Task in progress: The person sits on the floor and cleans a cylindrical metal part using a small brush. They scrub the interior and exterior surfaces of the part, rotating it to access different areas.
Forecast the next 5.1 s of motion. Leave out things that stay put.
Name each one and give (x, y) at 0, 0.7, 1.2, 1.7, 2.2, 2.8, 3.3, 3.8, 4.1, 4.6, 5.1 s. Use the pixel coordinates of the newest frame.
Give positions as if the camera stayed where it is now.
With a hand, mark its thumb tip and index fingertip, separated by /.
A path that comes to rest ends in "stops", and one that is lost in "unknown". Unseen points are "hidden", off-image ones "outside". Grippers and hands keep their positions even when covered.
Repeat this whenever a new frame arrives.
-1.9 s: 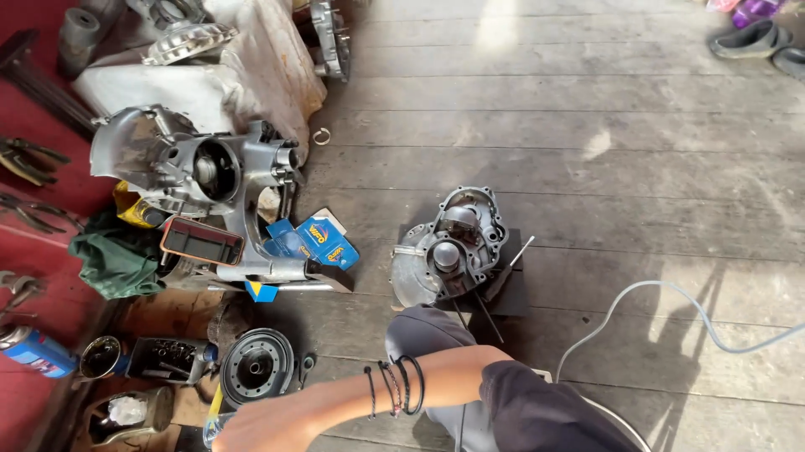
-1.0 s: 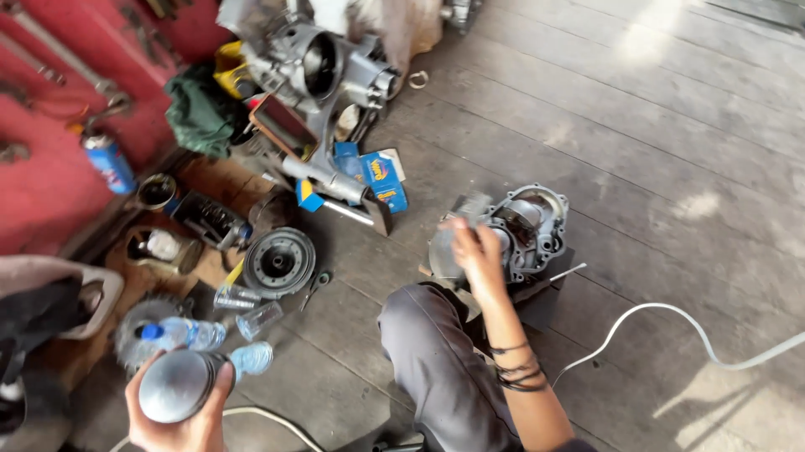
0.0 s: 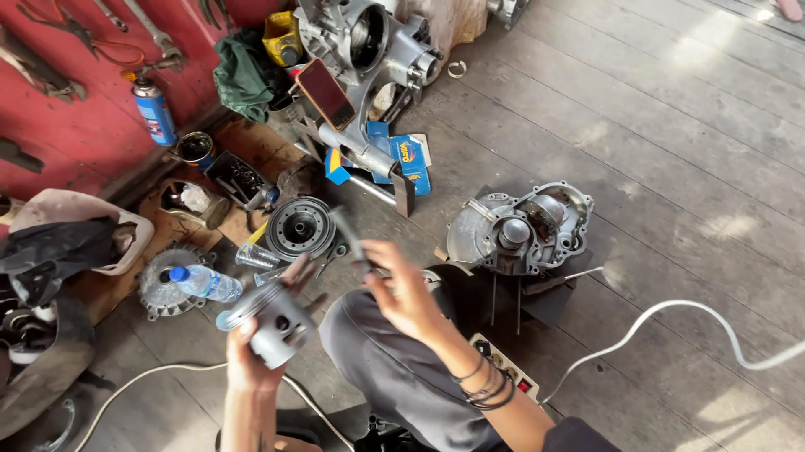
silver metal piston: (273, 324) (220, 314) (215, 302) (213, 294) (178, 304) (175, 298) (158, 301) (170, 297) (167, 300) (189, 291) (161, 299)
small black brush: (356, 249) (239, 274) (260, 300) (263, 282) (240, 265) (232, 287) (237, 266) (235, 272) (237, 283) (241, 265) (241, 272)
left hand: (256, 323)/(295, 283) (179, 312)/(222, 267) (182, 294)/(208, 257) (182, 295)/(197, 259) (114, 319)/(162, 273) (138, 313)/(165, 289) (163, 300)/(133, 288) (165, 298)/(140, 287) (165, 299)/(130, 290) (177, 293)/(162, 277) (164, 293)/(128, 291)
right hand: (362, 277)/(359, 246) (268, 300)/(259, 278) (246, 321)/(243, 283) (256, 292)/(219, 247) (218, 278)/(244, 276) (224, 305)/(232, 293) (227, 271)/(235, 274) (223, 279)/(233, 277) (217, 295)/(219, 296) (231, 273)/(246, 271) (221, 284)/(234, 291)

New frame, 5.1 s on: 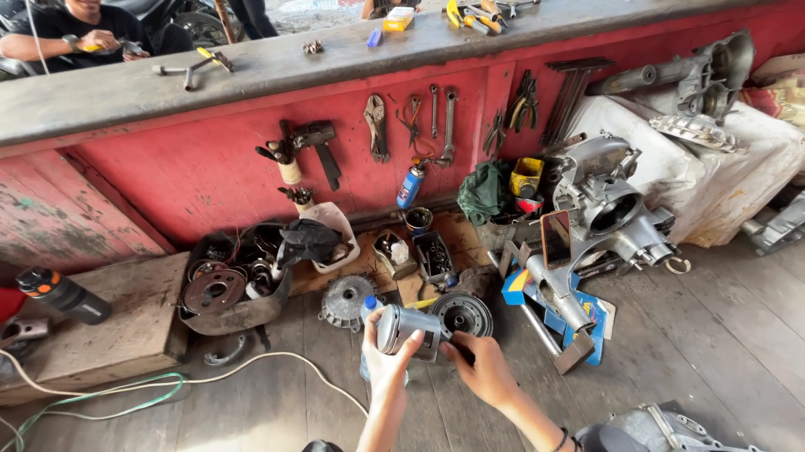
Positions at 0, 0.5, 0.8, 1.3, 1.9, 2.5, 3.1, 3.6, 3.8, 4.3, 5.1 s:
silver metal piston: (410, 333) (411, 332) (414, 342) (417, 338) (419, 344) (420, 344) (409, 343) (418, 344) (423, 344) stops
small black brush: (457, 345) (459, 368) (493, 337) (468, 362) (473, 370) (479, 366) (478, 371) (480, 348) (481, 359) (490, 352) (477, 371)
left hand: (419, 332)/(392, 314) (417, 329)/(402, 311) (417, 329)/(408, 322) (410, 325)/(409, 330) (428, 337)/(405, 316) (425, 337)/(405, 316) (412, 332)/(401, 316) (423, 335)/(406, 320) (422, 331)/(414, 326) (427, 337)/(418, 318) (437, 345)/(427, 312)
right hand: (440, 345)/(442, 355) (446, 367)/(457, 389) (484, 339)/(493, 346) (460, 368)/(463, 361) (455, 367)/(458, 365) (465, 370)/(467, 369) (459, 373)/(463, 372) (474, 351)/(482, 350) (476, 357)/(481, 359) (479, 347)/(482, 350) (462, 381)/(466, 367)

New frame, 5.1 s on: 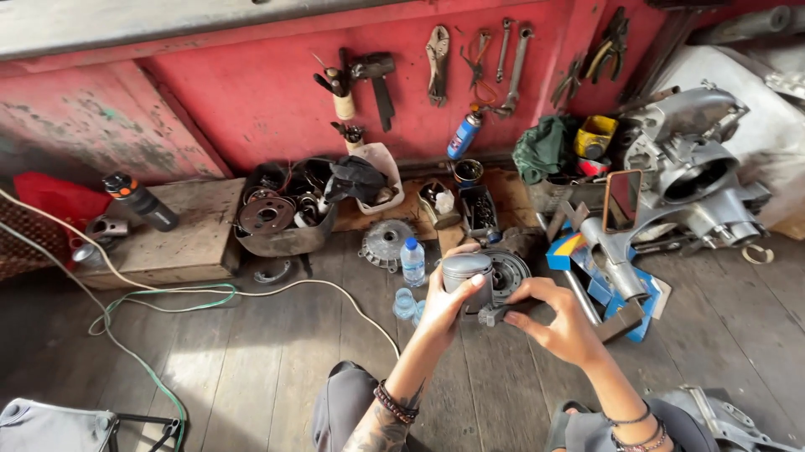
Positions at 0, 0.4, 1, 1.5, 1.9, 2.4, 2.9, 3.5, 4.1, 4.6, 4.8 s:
small black brush: (518, 308) (521, 295) (520, 299) (521, 306) (528, 298) (515, 309) (533, 294) (532, 295) (533, 293) (518, 306) (520, 308)
left hand: (480, 276)/(473, 245) (485, 279)/(480, 246) (476, 263)/(489, 258) (480, 269)/(490, 258) (481, 272)/(488, 257) (480, 274)/(489, 259) (481, 275)/(491, 261) (479, 274)/(489, 257) (479, 270)/(491, 257) stops
right hand: (501, 315)/(507, 302) (509, 303)/(517, 292) (507, 305)/(516, 293) (504, 319)/(512, 305) (513, 308)/(519, 295) (502, 322)/(511, 308) (517, 306)/(525, 294) (520, 307)/(524, 297) (519, 301)/(526, 294) (505, 318)/(515, 306) (500, 319)/(512, 313)

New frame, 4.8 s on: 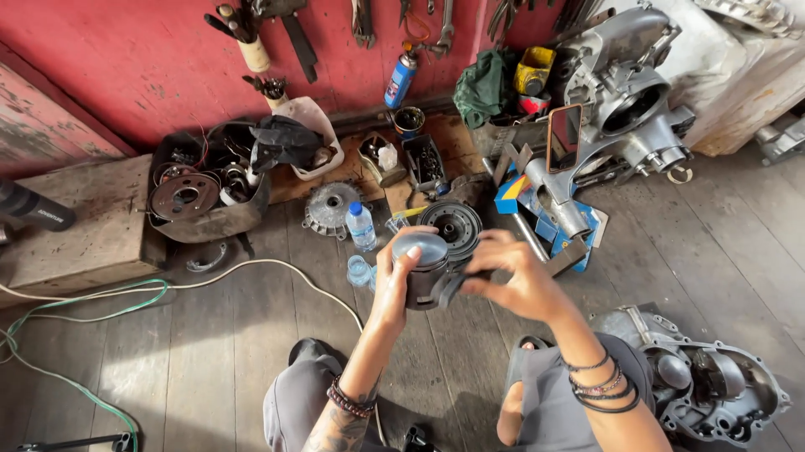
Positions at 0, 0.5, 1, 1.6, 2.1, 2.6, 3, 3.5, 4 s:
silver metal piston: (420, 267) (416, 265) (415, 267) (397, 262) (415, 264) (418, 261) (423, 261) (417, 257) (415, 262)
small black brush: (470, 276) (475, 261) (482, 278) (457, 287) (479, 269) (460, 288) (475, 261) (456, 283) (467, 270)
left hand: (420, 249)/(436, 232) (413, 247)/(432, 230) (409, 255)/(423, 231) (389, 247)/(407, 226) (408, 237)/(416, 222) (418, 233)/(425, 221) (414, 231)/(428, 223) (410, 231)/(423, 222) (411, 228)/(424, 217)
right hand: (451, 292)/(463, 282) (461, 272)/(468, 265) (461, 291)/(466, 286) (445, 300)/(435, 283) (456, 271)/(470, 276) (450, 294)/(459, 287) (466, 265)/(475, 269) (449, 290)/(459, 291) (457, 269)/(469, 282)

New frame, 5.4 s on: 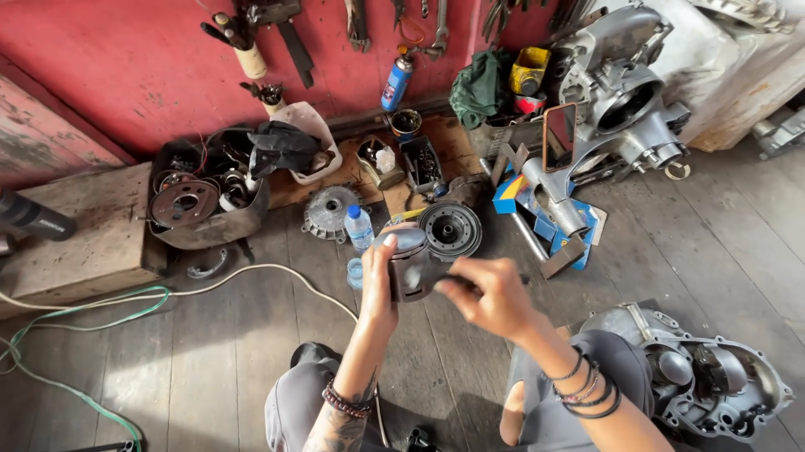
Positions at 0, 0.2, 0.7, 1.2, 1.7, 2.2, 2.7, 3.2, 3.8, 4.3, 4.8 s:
small black brush: (453, 279) (461, 262) (443, 290) (447, 281) (459, 266) (458, 278) (458, 271) (456, 274) (448, 283) (462, 261) (452, 270)
left hand: (396, 235)/(412, 227) (394, 235)/(410, 224) (389, 240)/(406, 225) (385, 234)/(405, 219) (388, 235)/(401, 221) (383, 234)/(406, 221) (380, 236)/(400, 222) (381, 232)/(398, 223) (378, 227)/(396, 221) (379, 232)/(398, 222) (375, 234)/(394, 223)
right hand: (437, 279)/(451, 286) (452, 264)/(466, 273) (429, 291)/(448, 298) (434, 281)/(453, 291) (447, 264)/(461, 277) (436, 279)/(452, 291) (442, 274)/(459, 280) (442, 275)/(457, 283) (438, 281)/(452, 293) (447, 257)/(458, 273) (439, 273)/(452, 283)

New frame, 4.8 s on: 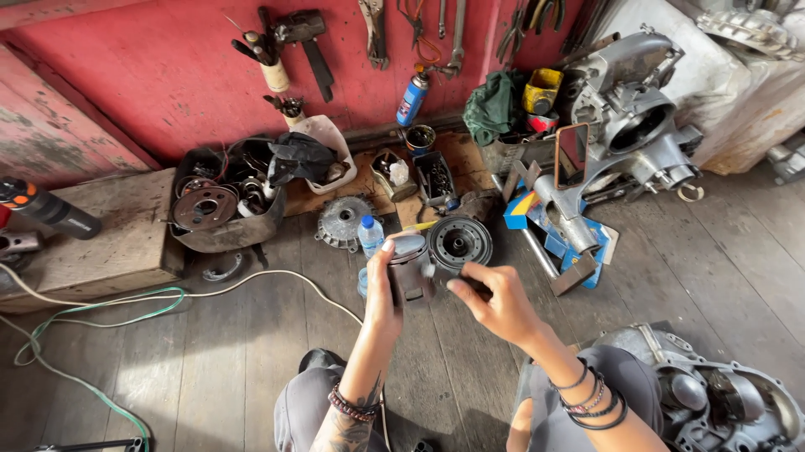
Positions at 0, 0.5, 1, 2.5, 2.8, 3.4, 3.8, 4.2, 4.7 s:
silver metal piston: (409, 266) (415, 269) (419, 272) (432, 281) (428, 278) (405, 275) (388, 283) stops
small black brush: (464, 279) (469, 276) (465, 297) (486, 294) (477, 290) (462, 279) (438, 286) (437, 304) (446, 285)
left hand: (391, 241)/(409, 231) (394, 256)/(408, 249) (413, 243)/(430, 233) (449, 271)/(451, 247) (442, 267)/(445, 245) (422, 266)/(416, 244) (394, 262)/(393, 247) (396, 267)/(396, 254) (397, 263)/(395, 246)
right hand: (451, 281)/(464, 292) (456, 279)/(472, 293) (451, 302)/(472, 312) (459, 308)/(471, 307) (456, 307)/(462, 302) (449, 292)/(454, 286) (427, 301)/(431, 294) (422, 318)/(432, 311) (433, 294)/(439, 289)

